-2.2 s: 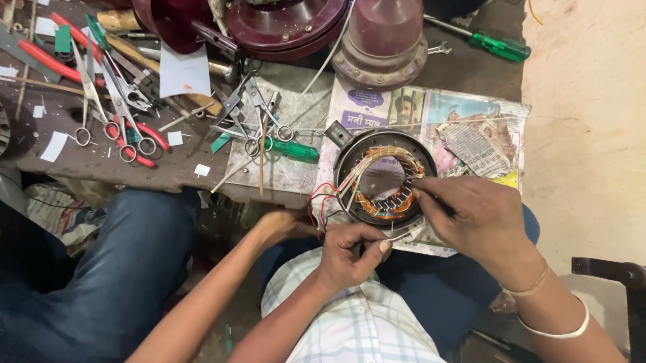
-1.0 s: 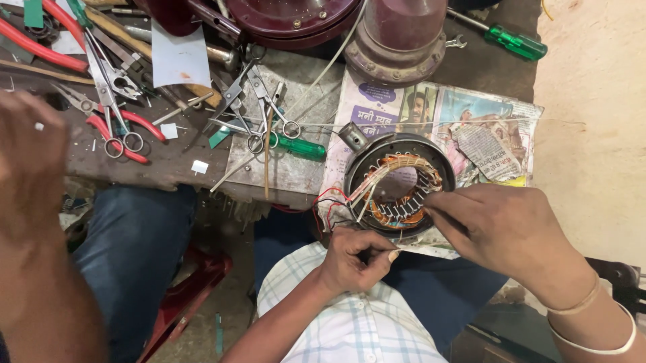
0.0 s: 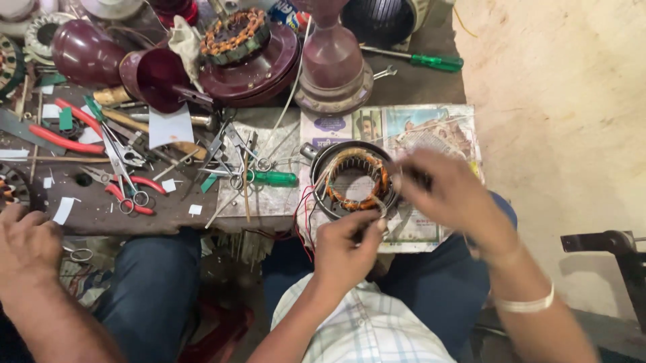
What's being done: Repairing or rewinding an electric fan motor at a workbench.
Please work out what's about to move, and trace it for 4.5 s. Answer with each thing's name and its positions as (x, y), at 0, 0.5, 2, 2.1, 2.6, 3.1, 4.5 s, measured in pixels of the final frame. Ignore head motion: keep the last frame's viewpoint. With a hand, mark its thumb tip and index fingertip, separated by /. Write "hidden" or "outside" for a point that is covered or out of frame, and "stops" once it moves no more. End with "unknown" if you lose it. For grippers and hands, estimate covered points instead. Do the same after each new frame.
white binding thread with wire needle: (382, 208) (370, 216) (369, 206) (368, 206) (369, 204) (366, 203) (379, 179)
left hand: (381, 222)/(378, 214) (361, 214)/(360, 211) (360, 214)/(352, 213) (360, 214)/(352, 214) (360, 214)/(353, 213) (362, 213)/(359, 202) (369, 208)/(369, 196)
right hand: (396, 184)/(392, 170) (400, 269)/(403, 252) (395, 197)/(403, 191) (395, 196)/(401, 191) (395, 190)/(399, 191) (396, 183)/(398, 181) (386, 196)/(388, 192)

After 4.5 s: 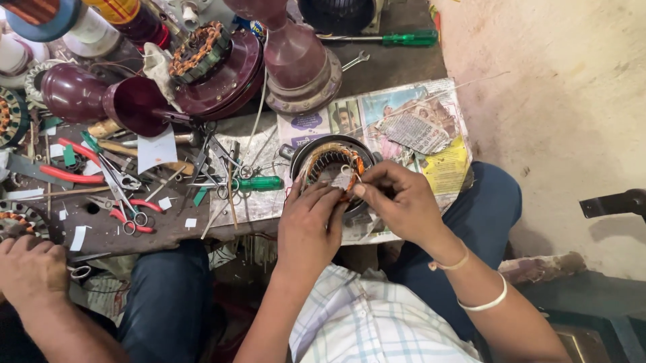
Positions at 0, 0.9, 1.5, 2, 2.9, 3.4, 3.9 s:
copper-wound stator in black housing: (333, 175) (334, 181) (342, 186) (344, 186) (332, 181) stops
white binding thread with wire needle: (349, 174) (369, 218) (370, 230) (362, 230) (378, 258) (358, 248) (359, 217)
left hand: (341, 204)/(340, 192) (345, 204)/(343, 201) (343, 214)/(344, 206) (336, 217)/(346, 200) (373, 259)/(372, 251) (349, 248)/(352, 237) (354, 230)/(355, 224)
right hand: (359, 190)/(362, 185) (416, 240)/(419, 219) (390, 230)/(379, 245) (395, 225)/(387, 247) (499, 256)/(480, 265) (383, 255)/(382, 237) (388, 180)/(390, 174)

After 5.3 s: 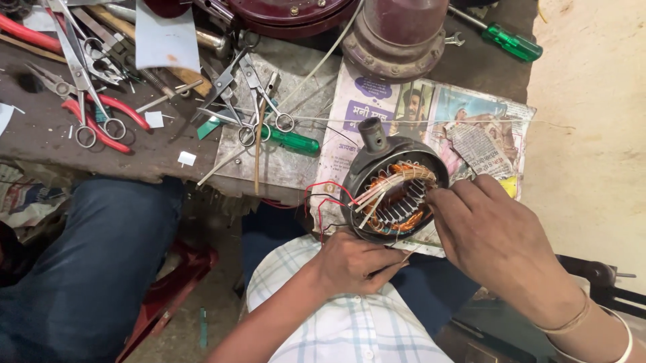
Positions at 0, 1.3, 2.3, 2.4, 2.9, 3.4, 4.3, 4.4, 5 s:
copper-wound stator in black housing: (395, 192) (391, 177) (398, 183) (397, 183) (398, 182) (391, 178) stops
white binding thread with wire needle: (409, 254) (418, 232) (414, 231) (411, 230) (405, 233) (390, 221) (395, 221) (396, 224) (387, 224)
left hand: (400, 265)/(403, 256) (414, 242)/(416, 216) (401, 237)/(402, 228) (401, 237)/(402, 228) (402, 236)/(403, 227) (391, 231)/(387, 219) (385, 224)/(380, 206) stops
right hand: (439, 217)/(434, 192) (416, 189)/(411, 180) (447, 195)/(402, 195) (444, 199)/(404, 190) (416, 193)/(402, 182) (403, 186)/(395, 173) (421, 211)/(438, 203) (422, 213)/(438, 204) (421, 210)/(445, 209)

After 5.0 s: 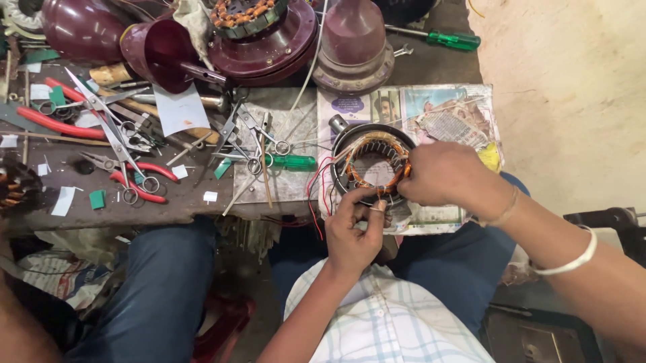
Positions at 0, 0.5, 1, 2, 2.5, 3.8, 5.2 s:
white binding thread with wire needle: (385, 206) (388, 199) (389, 200) (394, 203) (399, 185) (379, 203) (399, 204)
left hand: (382, 204)/(373, 190) (379, 203)/(372, 189) (379, 203)/(373, 189) (383, 190)/(372, 177) (391, 201)/(378, 175) (367, 199)/(365, 189) (368, 200)/(366, 189)
right hand: (410, 187)/(431, 181) (408, 189)/(422, 174) (405, 183)/(429, 181) (405, 215)/(405, 205) (416, 179)/(418, 175) (393, 218)/(395, 222) (453, 228)/(450, 218)

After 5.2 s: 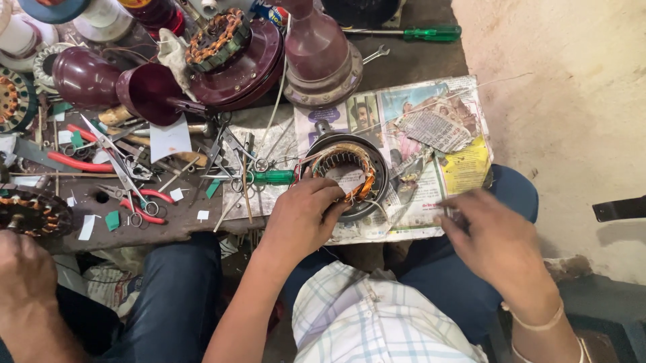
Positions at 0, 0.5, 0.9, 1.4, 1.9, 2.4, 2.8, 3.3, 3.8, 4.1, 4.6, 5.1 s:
copper-wound stator in black housing: (343, 175) (345, 174) (344, 173) (343, 173) (343, 165) (345, 163) (343, 156) (348, 170) stops
white binding thread with wire needle: (378, 208) (374, 210) (362, 215) (367, 204) (370, 212) (376, 209) (374, 207) (401, 249) (387, 228) (381, 233) (380, 219) (375, 211)
left hand: (343, 207)/(341, 196) (346, 208)/(343, 195) (345, 205)/(341, 195) (343, 205)/(341, 193) (364, 195)/(352, 179) (368, 186)/(358, 185) (368, 203)/(359, 176) (387, 233)/(388, 227) (377, 235)/(383, 220) (369, 231)/(372, 221) (372, 226)/(372, 210) (364, 218)/(363, 212)
right hand: (440, 227)/(438, 218) (378, 225)/(379, 216) (369, 226)/(372, 220) (390, 205)/(379, 214) (402, 197)/(392, 212) (412, 198)/(403, 217) (414, 194)/(402, 213) (445, 289)/(441, 291) (402, 227)/(401, 209) (402, 241)/(402, 227) (397, 224)/(392, 211) (377, 167)/(374, 159)

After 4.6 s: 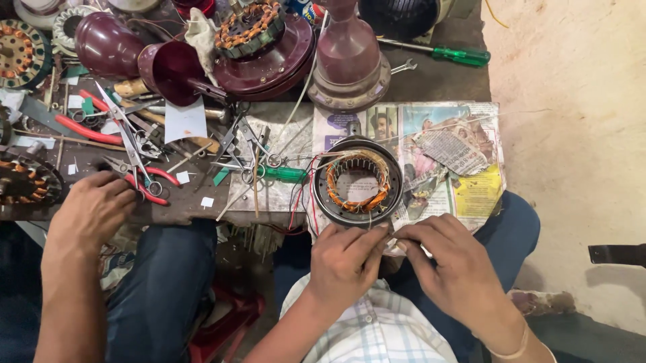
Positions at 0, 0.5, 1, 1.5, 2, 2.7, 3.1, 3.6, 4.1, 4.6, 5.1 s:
white binding thread with wire needle: (391, 237) (386, 228) (373, 214) (372, 223) (375, 230) (378, 207) (365, 203) (367, 210) (372, 206) (365, 214) (370, 208)
left hand: (381, 242)/(384, 227) (372, 232)/(372, 227) (381, 239)/(375, 231) (375, 241)/(371, 237) (378, 243)/(370, 238) (367, 213)/(367, 208) (357, 211)/(358, 209) (353, 210)/(356, 205) (358, 215)/(354, 200) (356, 209)/(341, 196) (358, 214)/(357, 203)
right hand: (408, 245)/(405, 231) (395, 184)/(394, 176) (377, 183)/(373, 174) (377, 187)/(373, 177) (375, 195)/(372, 184) (366, 178)/(372, 180) (371, 176)/(355, 173) (382, 208)/(386, 190) (386, 201)/(383, 197) (375, 224)/(373, 213) (378, 212)/(378, 207)

